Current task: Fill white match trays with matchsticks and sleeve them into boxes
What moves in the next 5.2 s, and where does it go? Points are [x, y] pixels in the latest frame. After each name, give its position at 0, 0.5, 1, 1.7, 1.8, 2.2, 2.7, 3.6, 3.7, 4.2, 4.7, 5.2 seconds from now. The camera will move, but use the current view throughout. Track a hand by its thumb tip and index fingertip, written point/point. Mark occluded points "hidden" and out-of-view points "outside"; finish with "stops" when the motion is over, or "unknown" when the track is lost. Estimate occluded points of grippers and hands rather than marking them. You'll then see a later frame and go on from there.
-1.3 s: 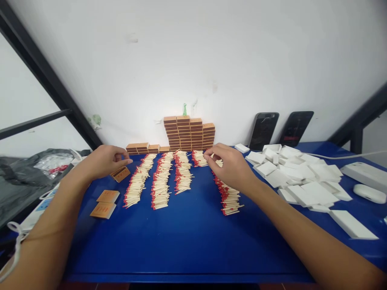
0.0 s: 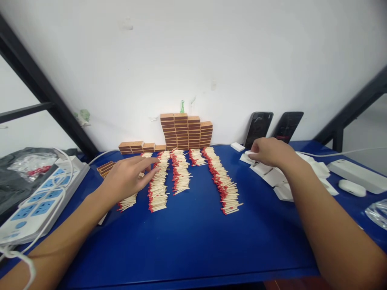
white match tray: [250, 155] [190, 162] [170, 170] [171, 174] [171, 176] [178, 187] [176, 185] [180, 190] [178, 189] [179, 189] [179, 189] [182, 184]
left hand: [156, 169]/[159, 163] [175, 183]/[173, 167] [168, 178]/[165, 168] [168, 181]/[166, 171] [169, 184]/[167, 172] [179, 195]/[176, 183] [177, 195]/[175, 182] [180, 201]/[178, 186] [180, 200]/[178, 185] [180, 201]/[178, 187] [179, 200]/[180, 184] [179, 189]/[178, 183]
right hand: [249, 156]/[252, 155] [198, 166]/[196, 170] [188, 186]/[187, 186] [190, 184]/[191, 186] [191, 182]/[192, 183] [188, 187]/[187, 189] [188, 186]/[186, 189] [187, 191]/[185, 193] [187, 192]/[184, 194] [192, 197]/[181, 203] [193, 195]/[179, 198] [186, 192]/[184, 185]

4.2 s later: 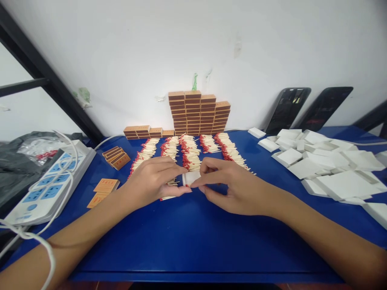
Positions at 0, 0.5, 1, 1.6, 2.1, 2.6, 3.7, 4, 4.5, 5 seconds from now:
white match tray: [191, 179] [192, 179] [195, 173] [193, 170] [191, 170] [190, 168] [192, 173] [193, 173] [193, 172] [192, 169]
left hand: [191, 191]/[189, 176] [191, 190]/[191, 172] [191, 178]/[189, 171] [189, 179]/[188, 165] [187, 178]/[187, 164] [187, 177]/[186, 162] [189, 183]/[190, 167] [189, 184]/[190, 167] [190, 184]/[189, 166] [189, 181]/[187, 164]
right hand: [205, 187]/[193, 193] [207, 184]/[190, 188] [198, 182]/[196, 174] [200, 178]/[197, 172] [200, 179]/[193, 171] [200, 179]/[193, 174] [206, 183]/[191, 185] [206, 182]/[190, 183] [207, 178]/[193, 178] [204, 176]/[197, 176]

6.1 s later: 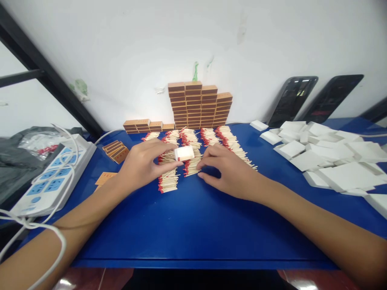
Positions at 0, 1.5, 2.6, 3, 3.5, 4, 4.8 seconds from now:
white match tray: [184, 154] [186, 158] [193, 167] [193, 167] [187, 158] [186, 156] [187, 159]
small bunch of red-tipped matchsticks: hidden [192, 178] [194, 167] [194, 170] hidden hidden hidden
left hand: [181, 163]/[178, 149] [183, 167]/[181, 153] [190, 178]/[189, 160] [191, 179]/[190, 162] [184, 167]/[182, 153] stops
right hand: [202, 171]/[198, 172] [200, 175]/[201, 179] [201, 161]/[202, 166] [199, 164]/[199, 169] [203, 160]/[201, 164] [199, 172]/[197, 175] [199, 173]/[199, 178]

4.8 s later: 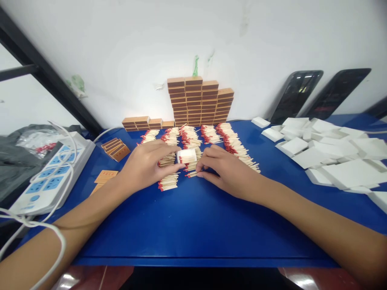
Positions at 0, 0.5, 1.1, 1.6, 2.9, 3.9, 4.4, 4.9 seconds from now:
white match tray: [187, 156] [186, 155] [195, 164] [185, 152] [186, 155] [190, 160] [192, 161] [193, 164]
small bunch of red-tipped matchsticks: [192, 174] [193, 170] [195, 163] hidden hidden hidden hidden hidden
small bunch of red-tipped matchsticks: hidden hidden hidden hidden [190, 173] [194, 157] [193, 161] [194, 164]
left hand: [183, 163]/[181, 151] [183, 164]/[181, 150] [194, 177]/[191, 160] [183, 162]/[180, 148] [184, 164]/[181, 150] [187, 169]/[184, 154] [190, 172]/[187, 157] [192, 175]/[190, 159]
right hand: [199, 170]/[199, 175] [200, 167]/[203, 171] [201, 160]/[202, 164] [201, 163]/[199, 166] [198, 170]/[200, 174] [203, 157]/[205, 160] [201, 162]/[203, 164] [201, 162]/[198, 165]

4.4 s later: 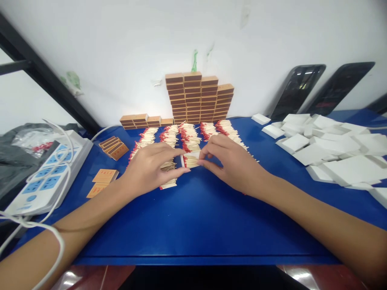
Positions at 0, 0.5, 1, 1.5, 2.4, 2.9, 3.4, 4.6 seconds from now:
white match tray: [192, 160] [193, 162] [185, 151] [184, 150] [184, 150] [184, 151] [184, 151] [190, 157]
small bunch of red-tipped matchsticks: hidden hidden hidden [193, 170] [195, 173] [194, 173] [192, 173] [193, 158]
left hand: [189, 171]/[186, 155] [191, 174]/[190, 157] [182, 160]/[178, 146] [181, 160]/[177, 146] [181, 161]/[176, 146] [181, 161]/[176, 147] [181, 161]/[177, 147] [188, 168]/[185, 152]
right hand: [200, 160]/[202, 162] [200, 160]/[197, 163] [201, 161]/[199, 165] [199, 167]/[196, 169] [200, 167]/[199, 168] [200, 169]/[202, 172] [201, 173]/[200, 175] [202, 154]/[201, 157]

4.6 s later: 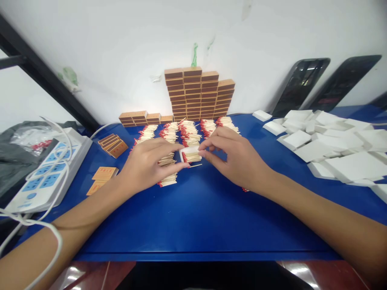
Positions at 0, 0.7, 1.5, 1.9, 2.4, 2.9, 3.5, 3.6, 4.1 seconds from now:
white match tray: [190, 155] [185, 148] [185, 150] [186, 150] [186, 151] [186, 151] [186, 152] [186, 152] [193, 160]
small bunch of red-tipped matchsticks: hidden [193, 168] [192, 167] [192, 167] [191, 168] [190, 168] [193, 165] [194, 162] [194, 158]
left hand: [188, 165]/[185, 150] [183, 158]/[178, 144] [183, 160]/[179, 145] [183, 160]/[179, 145] [183, 160]/[179, 146] [184, 161]/[180, 146] [183, 161]/[180, 146] [183, 162]/[179, 147] [191, 172]/[188, 155]
right hand: [202, 152]/[201, 155] [199, 165]/[198, 166] [199, 167]/[197, 168] [198, 167]/[194, 166] [199, 166]/[197, 168] [199, 166]/[196, 170] [201, 163]/[203, 166] [202, 160]/[204, 162] [201, 155]/[203, 158]

